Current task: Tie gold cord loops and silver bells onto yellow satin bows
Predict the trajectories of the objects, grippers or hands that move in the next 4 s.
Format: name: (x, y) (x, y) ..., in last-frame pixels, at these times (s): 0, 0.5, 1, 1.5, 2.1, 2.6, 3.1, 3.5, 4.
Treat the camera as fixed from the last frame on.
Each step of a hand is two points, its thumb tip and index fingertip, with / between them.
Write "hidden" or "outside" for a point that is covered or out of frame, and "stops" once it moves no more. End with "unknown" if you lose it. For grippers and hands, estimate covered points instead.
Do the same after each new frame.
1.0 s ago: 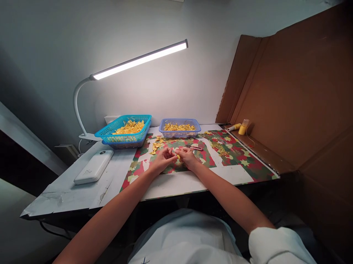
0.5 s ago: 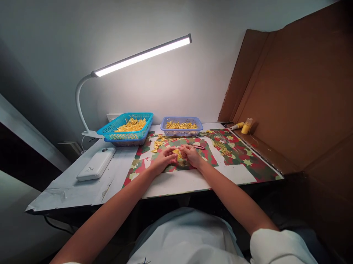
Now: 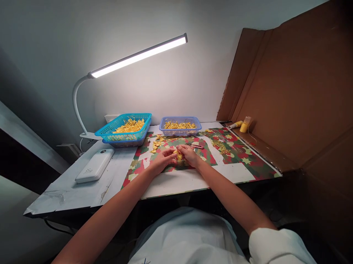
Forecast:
yellow satin bow with silver bell: (178, 155) (175, 155) (173, 155) (175, 161) (172, 162) (167, 159) (168, 160) (177, 165) (179, 175)
thin gold cord: hidden hidden hidden hidden hidden hidden (215, 133) (195, 143) (180, 150)
left hand: (177, 154)/(177, 152) (178, 155)/(173, 155) (177, 154)/(174, 156) (177, 169)/(179, 164) (177, 165)/(176, 163) (167, 160)/(167, 162) (169, 160)/(167, 163) (175, 162)/(175, 162) (166, 146)/(166, 144)
right hand: (176, 146)/(183, 153) (176, 145)/(183, 152) (176, 144)/(183, 152) (174, 146)/(183, 144) (178, 125)/(187, 129) (203, 126)/(210, 130) (222, 131)/(227, 131) (214, 115)/(215, 116) (180, 122)/(181, 120)

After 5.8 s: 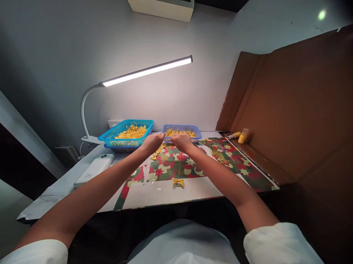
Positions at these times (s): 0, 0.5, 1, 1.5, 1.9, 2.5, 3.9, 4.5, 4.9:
left hand: (164, 143)/(163, 140) (167, 152)/(165, 148) (171, 148)/(169, 147) (170, 150)/(167, 148) (169, 150)/(167, 148) (170, 149)/(169, 148) (177, 149)/(178, 150) (178, 151)/(177, 151) (175, 149)/(175, 152)
right hand: (171, 140)/(173, 142) (179, 151)/(178, 151) (178, 149)/(178, 144) (175, 153)/(174, 151) (180, 153)/(178, 154) (185, 151)/(182, 153) (179, 148)/(181, 151) (179, 151)/(177, 152) (179, 150)/(177, 152)

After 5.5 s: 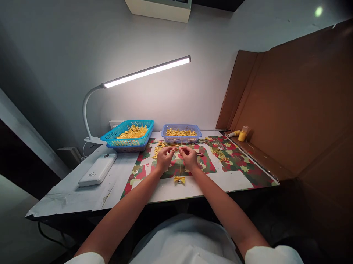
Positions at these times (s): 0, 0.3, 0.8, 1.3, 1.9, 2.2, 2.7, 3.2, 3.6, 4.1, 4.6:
yellow satin bow with silver bell: (180, 179) (179, 179) (179, 179) (179, 179) (180, 179) (180, 180) (180, 180) (179, 180) (181, 180) (181, 167) (181, 162)
thin gold cord: (180, 160) (181, 160) (181, 160) (180, 160) (180, 160) (181, 161) (180, 160) (181, 157) (181, 157) (181, 149) (181, 149)
left hand: (176, 148)/(175, 150) (175, 149)/(176, 151) (176, 149)/(176, 151) (177, 150)/(177, 152) (177, 149)/(177, 151) (177, 150)/(177, 152) (178, 151)/(178, 152) (176, 157)/(172, 162) (182, 180)/(173, 183) (182, 164)/(176, 166) (181, 164)/(177, 162)
right hand: (179, 149)/(178, 150) (179, 149)/(178, 151) (179, 151)/(178, 149) (180, 150)/(179, 153) (180, 150)/(179, 153) (180, 150)/(179, 153) (180, 150)/(179, 154) (184, 152)/(184, 156) (185, 177)/(188, 180) (184, 163)/(186, 165) (188, 158)/(188, 159)

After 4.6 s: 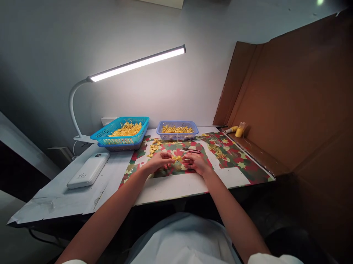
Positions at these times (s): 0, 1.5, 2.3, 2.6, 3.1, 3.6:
right hand: (184, 155)/(184, 156) (179, 160)/(180, 163) (177, 161)/(180, 165) (177, 160)/(177, 163) (176, 150)/(176, 153) (207, 133)/(205, 134)

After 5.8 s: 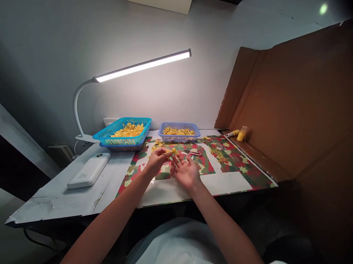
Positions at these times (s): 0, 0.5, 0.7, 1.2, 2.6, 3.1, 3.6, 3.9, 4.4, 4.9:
yellow satin bow with silver bell: (173, 153) (177, 157) (178, 158) (178, 157) (178, 157) (177, 157) (177, 158) (178, 161) (179, 163) (181, 166)
thin gold cord: hidden hidden hidden hidden hidden hidden (186, 154) (197, 151) hidden hidden
left hand: (172, 154)/(168, 154) (175, 157)/(170, 159) (177, 161)/(171, 162) (176, 159)/(171, 160) (177, 158)/(172, 159) (176, 157)/(172, 158) (176, 159)/(171, 160) (177, 162)/(172, 162) (180, 164)/(173, 164) (182, 166)/(176, 166)

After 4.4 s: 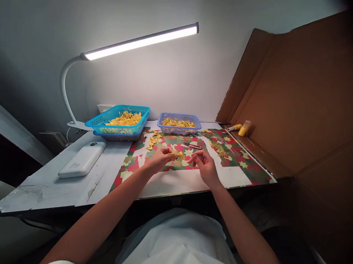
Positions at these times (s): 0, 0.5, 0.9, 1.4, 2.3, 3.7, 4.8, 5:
yellow satin bow with silver bell: (178, 155) (181, 159) (180, 159) (181, 159) (181, 163) (180, 160) (182, 163) (182, 163)
left hand: (179, 156)/(172, 156) (182, 159)/(175, 158) (182, 160)/(175, 160) (182, 161)/(175, 160) stops
right hand: (194, 154)/(194, 156) (188, 162)/(185, 164) (187, 163)/(185, 164) (188, 163)/(185, 164) (186, 163)/(184, 167) (188, 165)/(185, 166) stops

